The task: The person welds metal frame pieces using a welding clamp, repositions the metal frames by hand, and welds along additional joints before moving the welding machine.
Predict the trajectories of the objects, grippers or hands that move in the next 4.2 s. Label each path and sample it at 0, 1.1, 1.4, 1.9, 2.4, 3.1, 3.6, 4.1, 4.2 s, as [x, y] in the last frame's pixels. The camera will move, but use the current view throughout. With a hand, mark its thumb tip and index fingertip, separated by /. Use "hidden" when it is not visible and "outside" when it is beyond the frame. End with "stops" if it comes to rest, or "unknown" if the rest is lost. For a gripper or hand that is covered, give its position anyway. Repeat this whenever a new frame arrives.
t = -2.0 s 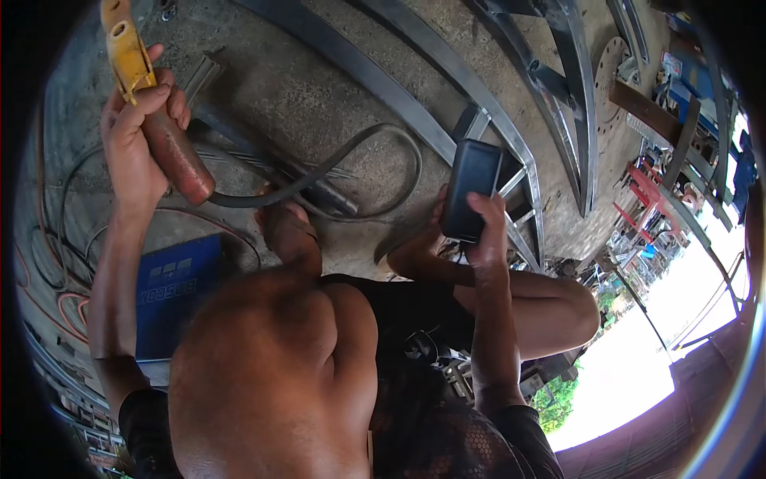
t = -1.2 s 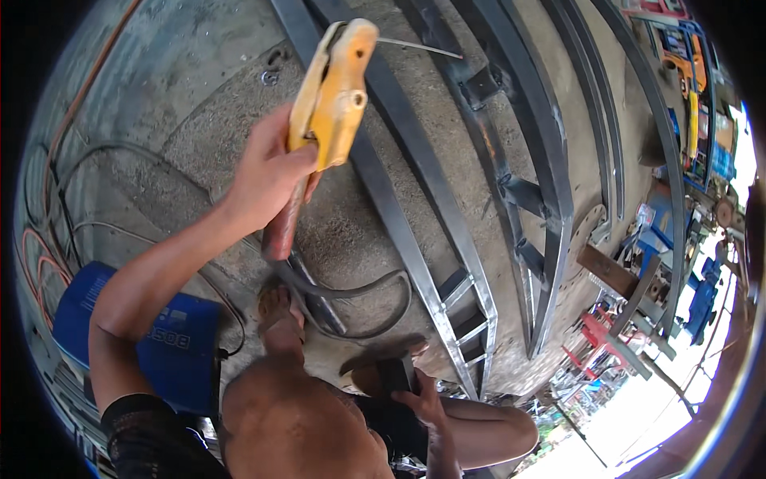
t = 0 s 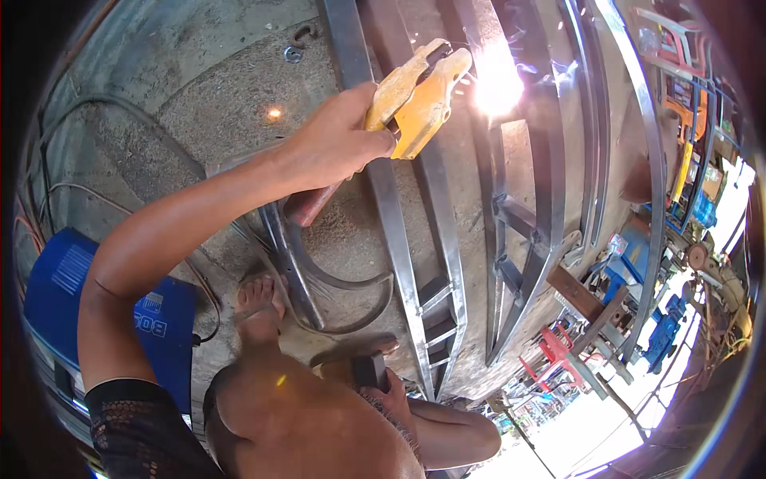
left hand: [391, 137]/[385, 122] [387, 126]/[391, 115] [384, 119]/[391, 106] [392, 121]/[390, 111] [389, 122]/[397, 112] [388, 126]/[395, 114] [391, 129]/[391, 120] stops

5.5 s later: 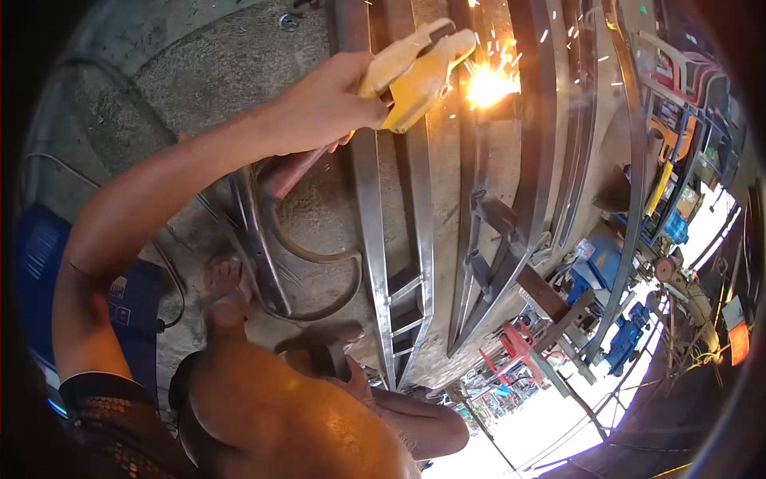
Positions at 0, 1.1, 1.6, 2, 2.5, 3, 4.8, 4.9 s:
yellow and red welding electrode holder: [371, 105] [366, 114] [368, 116] [367, 107] [292, 85] [483, 379] hidden hidden
black smartphone: [329, 362] [328, 360] [328, 360] [325, 341] [367, 401] [336, 446] [325, 454] [318, 455]
left hand: [386, 110]/[382, 98] [381, 121]/[381, 107] [381, 124]/[381, 109] [382, 116]/[382, 100] [335, 77]/[355, 44] [382, 463]/[409, 439] unknown
right hand: [319, 378]/[329, 356] [320, 377]/[331, 356] [322, 377]/[332, 358] [318, 359]/[336, 343] [348, 427]/[365, 397] [317, 467]/[332, 432] [315, 462]/[318, 429] [314, 463]/[318, 437]

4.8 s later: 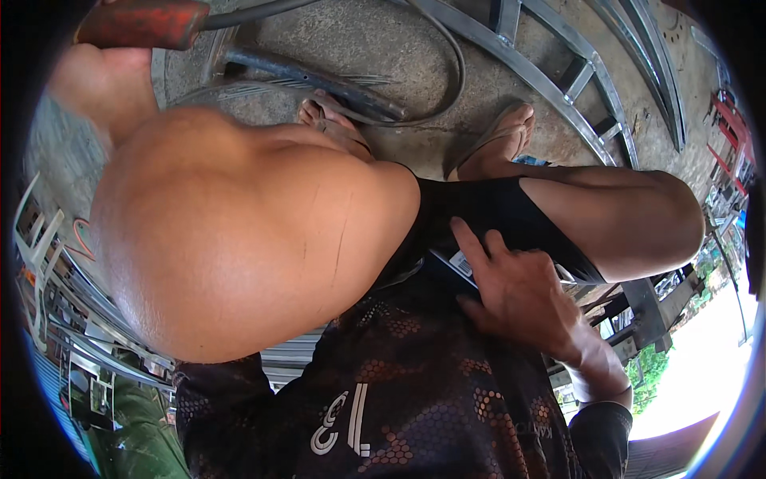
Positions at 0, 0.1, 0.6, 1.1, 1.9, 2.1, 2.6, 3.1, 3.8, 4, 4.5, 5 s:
yellow and red welding electrode holder: hidden hidden hidden hidden hidden outside [546, 81] [474, 57] [151, 20] [140, 50] [159, 34] [119, 69]
black smartphone: [457, 268] [456, 274] [453, 277] [482, 277] hidden hidden hidden hidden hidden hidden hidden hidden
right hand: [471, 296]/[460, 234] [472, 298]/[470, 252] [458, 287]/[465, 248] [487, 105]/[498, 73] outside [349, 47]/outside [558, 118]/[563, 94] [483, 98]/[492, 65] [260, 93]/[245, 56] [322, 72]/[307, 38] [419, 7]/outside [488, 9]/[483, 1]

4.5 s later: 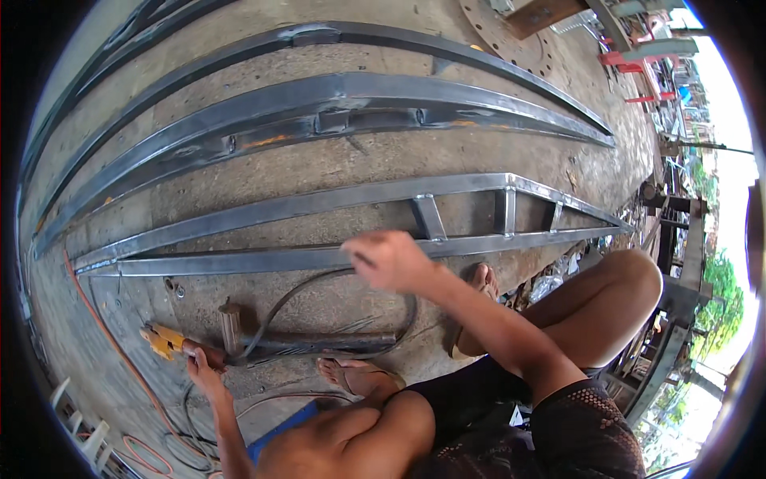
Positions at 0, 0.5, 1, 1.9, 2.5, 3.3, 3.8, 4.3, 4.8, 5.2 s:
yellow and red welding electrode holder: [182, 346] [178, 360] [156, 388] [162, 348] [158, 328] stops
steel truss frame with three struts: [334, 117] [334, 117] [334, 117] [334, 117] [334, 117] [332, 115] [329, 119] [328, 112] [319, 72] [313, 76]
left hand: [196, 347]/[200, 346] [191, 362]/[197, 348] [175, 379]/[177, 371] [198, 339]/[176, 330] [147, 271]/[138, 255] [129, 202]/[110, 168] [126, 193]/[104, 168] [123, 183]/[104, 155] [140, 209]/[114, 185] [172, 201]/[154, 176]
right hand: [357, 263]/[347, 249] [406, 224]/[399, 217] [390, 247]/[380, 240] [382, 259]/[371, 251] [511, 188]/[508, 184] [539, 142]/[543, 113] [542, 136]/[541, 107] [544, 120]/[537, 92] [529, 133]/[525, 120] [522, 143]/[516, 127]

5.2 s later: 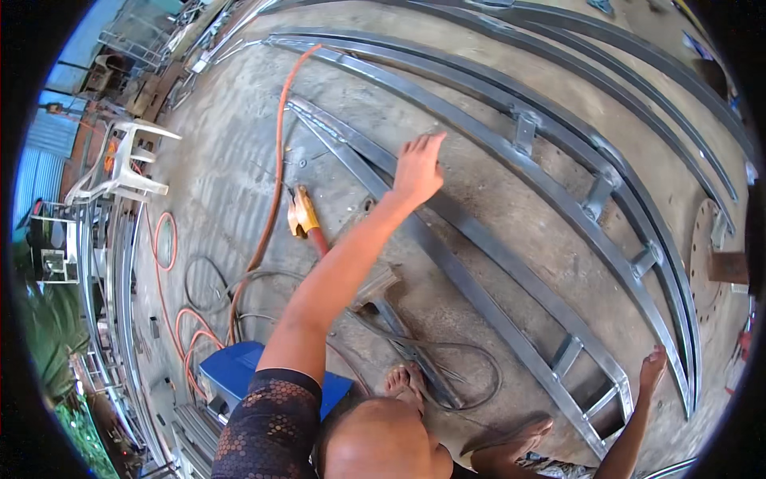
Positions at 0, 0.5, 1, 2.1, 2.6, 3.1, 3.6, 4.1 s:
steel truss frame with three struts: [600, 195] [599, 192] [599, 193] [579, 219] [588, 239] [580, 214] [599, 211] [598, 213]
left hand: [434, 162]/[442, 133] [438, 140]/[447, 111] [432, 120]/[455, 94] [407, 165]/[428, 126] [392, 149]/[433, 113] [412, 119]/[448, 84] [441, 86]/[447, 68] [434, 93]/[433, 68]
right hand: [650, 359]/[657, 344] [646, 348]/[662, 326] [651, 335]/[660, 316] [632, 350]/[644, 333] [636, 411]/[645, 388] [683, 380]/[687, 350] [700, 322]/[711, 292] [697, 321]/[710, 291]

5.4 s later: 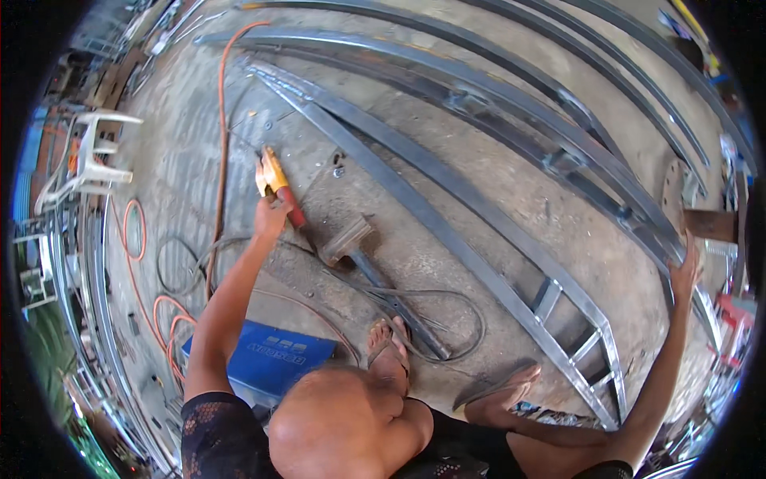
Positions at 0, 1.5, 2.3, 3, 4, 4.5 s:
yellow and red welding electrode holder: [279, 188] [565, 274] [472, 216] [494, 221] [507, 217] [510, 221]
left hand: [293, 207]/[280, 203] [524, 312]/[540, 264] [484, 264]/[482, 259] [488, 246]/[478, 233] [501, 243]/[491, 227] [505, 242]/[493, 225]
right hand: [674, 262]/[688, 231] [544, 269]/[540, 292] [472, 244]/[452, 236] [493, 245]/[484, 236] [502, 243]/[501, 228] [502, 247]/[502, 232]

